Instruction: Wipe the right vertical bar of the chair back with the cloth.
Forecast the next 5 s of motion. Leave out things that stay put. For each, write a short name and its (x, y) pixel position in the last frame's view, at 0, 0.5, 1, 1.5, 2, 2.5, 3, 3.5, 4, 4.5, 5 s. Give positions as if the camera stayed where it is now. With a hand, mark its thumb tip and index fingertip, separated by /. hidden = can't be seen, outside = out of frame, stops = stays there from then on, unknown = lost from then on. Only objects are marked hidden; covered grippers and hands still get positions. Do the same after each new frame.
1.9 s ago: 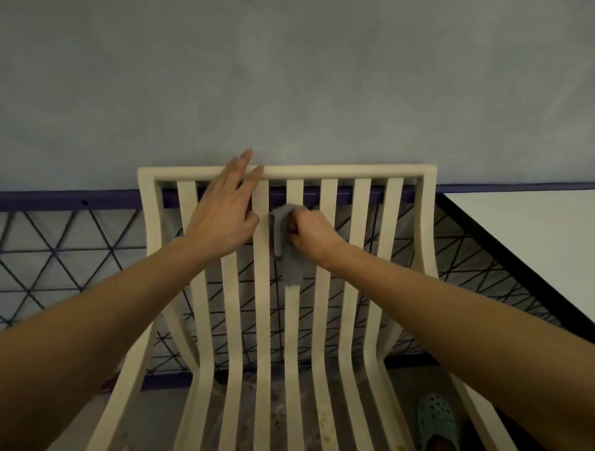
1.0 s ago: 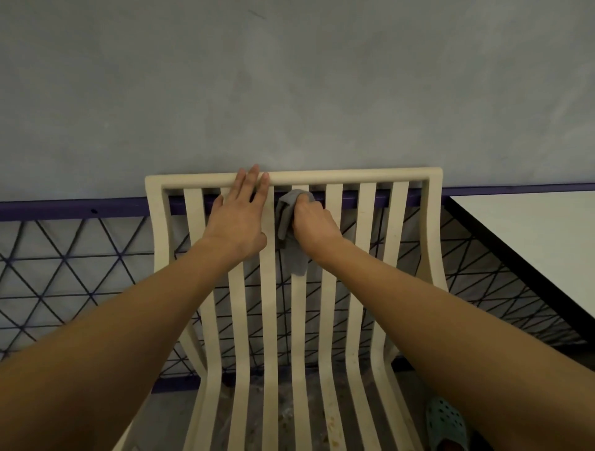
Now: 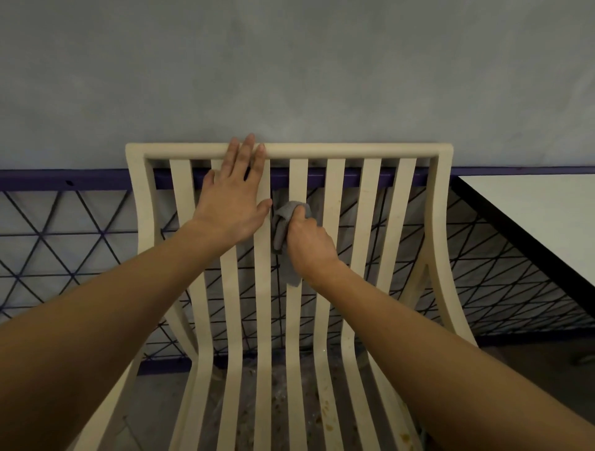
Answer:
small gray cloth: (289, 234) (288, 251) (288, 273) (287, 286) (286, 293) (286, 310) (286, 332) (286, 354) (288, 377) (291, 441) outside
left hand: (271, 195)/(258, 140) (273, 199)/(258, 141) (278, 213)/(258, 146) (275, 226)/(268, 171) (263, 344)/(252, 314) (288, 403)/(262, 362) (289, 403)/(266, 361) (296, 403)/(266, 367) (297, 439)/(268, 395) outside/(265, 450) outside
right hand: (297, 232)/(299, 212) (299, 248)/(300, 230) (296, 270)/(298, 252) (296, 286)/(299, 268) (295, 290)/(295, 277) (292, 307)/(295, 295) (291, 333)/(294, 319) (283, 360)/(292, 346) (284, 374)/(291, 359) (287, 444)/(290, 427) outside

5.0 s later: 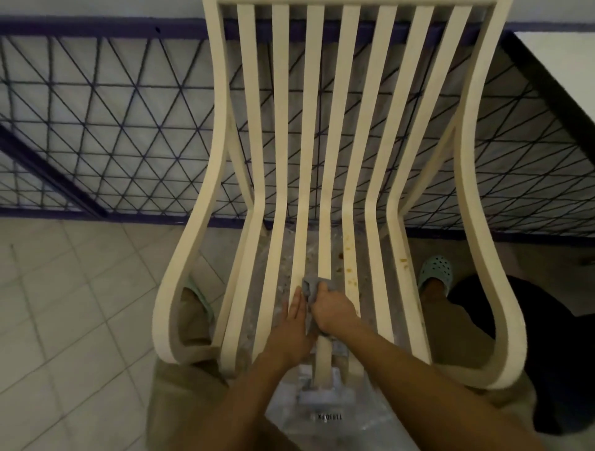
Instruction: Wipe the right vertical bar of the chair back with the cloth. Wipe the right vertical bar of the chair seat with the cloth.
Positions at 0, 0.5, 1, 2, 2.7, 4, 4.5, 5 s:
small gray cloth: (316, 299) (318, 345) (359, 322) (357, 352) (348, 347) (366, 342) (348, 347) (349, 334)
left hand: (322, 325)/(305, 290) (321, 370)/(311, 315) (317, 383)/(303, 314) (352, 333)/(358, 320) (338, 312)/(345, 313) (358, 320)/(362, 312) (334, 339)/(327, 314) (321, 327)/(324, 314)
right hand: (314, 305)/(320, 289) (320, 355)/(320, 333) (367, 322)/(371, 331) (368, 333)/(364, 347) (356, 369)/(338, 351) (379, 341)/(399, 318) (352, 343)/(357, 345) (349, 334)/(353, 329)

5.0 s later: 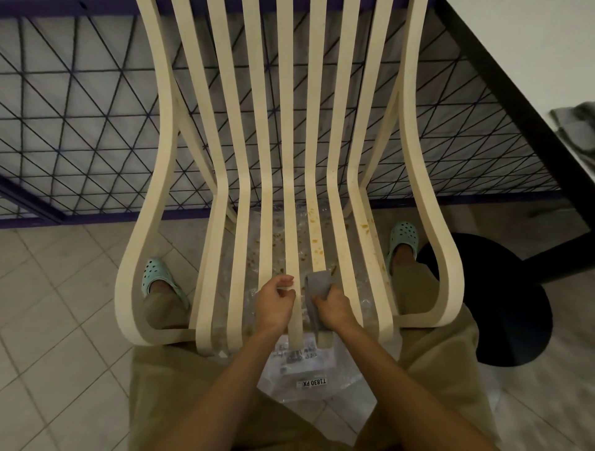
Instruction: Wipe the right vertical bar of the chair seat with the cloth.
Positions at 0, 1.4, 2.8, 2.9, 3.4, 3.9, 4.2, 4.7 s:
small gray cloth: (318, 295) (318, 279) (316, 264) (316, 264) (320, 282) (318, 278) (318, 266) (316, 255)
left hand: (290, 291)/(293, 279) (300, 280)/(294, 254) stops
right hand: (317, 295)/(321, 291) (318, 286)/(320, 286) (315, 271)/(326, 266) (315, 272)/(322, 267) (312, 308)/(326, 270) (314, 300)/(326, 263) (310, 285)/(325, 252) (309, 278)/(324, 241)

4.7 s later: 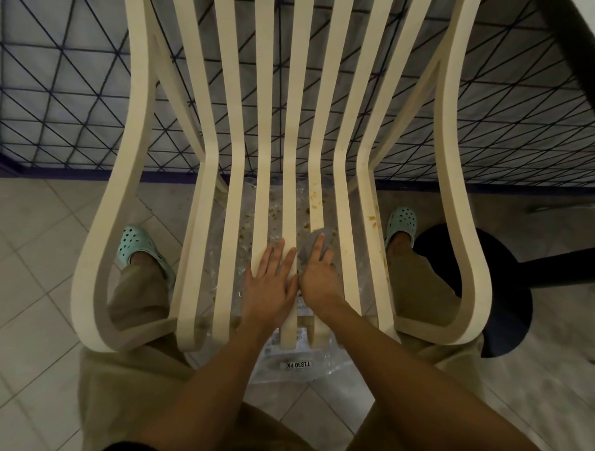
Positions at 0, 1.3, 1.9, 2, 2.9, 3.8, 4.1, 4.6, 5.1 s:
small gray cloth: (316, 247) (317, 273) (315, 249) (314, 244) (315, 216) (316, 179) (315, 171) (313, 182) (315, 235)
left hand: (295, 272)/(290, 245) (296, 273)/(290, 245) (298, 234)/(294, 210) (297, 229)/(294, 205) (293, 226)/(291, 205) stops
right hand: (305, 271)/(327, 233) (310, 299)/(327, 257) (312, 273)/(326, 234) (312, 269)/(325, 229) (309, 234)/(323, 200) (307, 198)/(322, 166) (307, 192)/(322, 159) (307, 201)/(317, 171) (309, 256)/(322, 223)

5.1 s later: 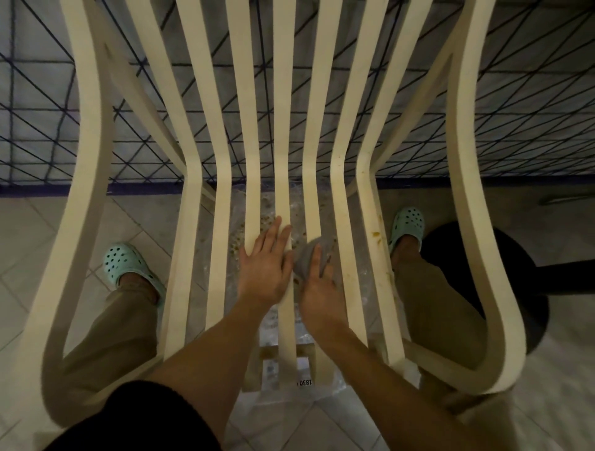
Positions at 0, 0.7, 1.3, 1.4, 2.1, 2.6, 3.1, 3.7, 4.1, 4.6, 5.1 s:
small gray cloth: (314, 258) (316, 275) (310, 225) (311, 219) (309, 177) (312, 217) (318, 280) (320, 321) (320, 303) (317, 256) (312, 202)
left hand: (290, 249)/(286, 225) (288, 246)/(283, 220) (287, 229)/(281, 204) (288, 226)/(282, 201) (287, 217)/(280, 193) (285, 221)/(278, 197) (289, 283)/(283, 254) (295, 311)/(288, 278) (296, 293)/(290, 261) (292, 248)/(287, 220) (292, 221)/(285, 193)
right hand: (308, 280)/(321, 244) (314, 301)/(326, 260) (309, 242)/(319, 206) (309, 237)/(319, 200) (303, 197)/(316, 162) (306, 239)/(314, 202) (316, 306)/(323, 265) (317, 345)/(327, 302) (315, 325)/(327, 286) (311, 275)/(322, 239) (304, 221)/(316, 186)

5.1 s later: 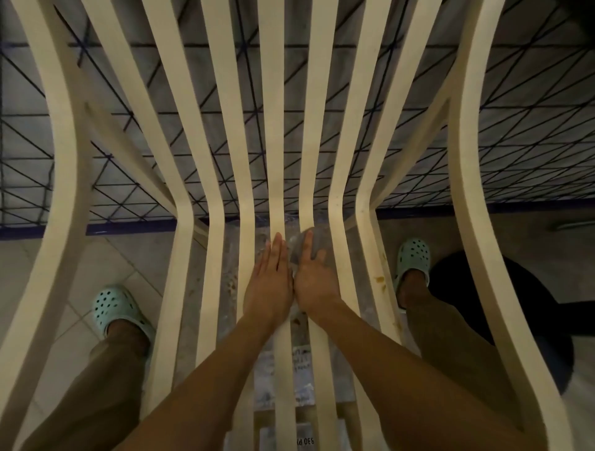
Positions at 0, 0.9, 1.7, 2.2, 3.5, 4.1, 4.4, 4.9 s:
small gray cloth: (310, 245) (308, 235) (316, 330) (323, 387) (313, 285) (306, 233) (309, 245) (314, 306)
left hand: (289, 268)/(280, 239) (289, 267)/(280, 239) (291, 334)/(283, 300) (292, 384)/(283, 345) (279, 278)/(274, 250) (281, 245)/(276, 222) (284, 260)/(278, 238) (289, 328)/(285, 297)
right hand: (301, 266)/(313, 229) (299, 254)/(309, 219) (310, 352)/(319, 309) (321, 419)/(329, 364) (306, 314)/(320, 268) (298, 253)/(313, 218) (298, 264)/(312, 229) (304, 333)/(318, 286)

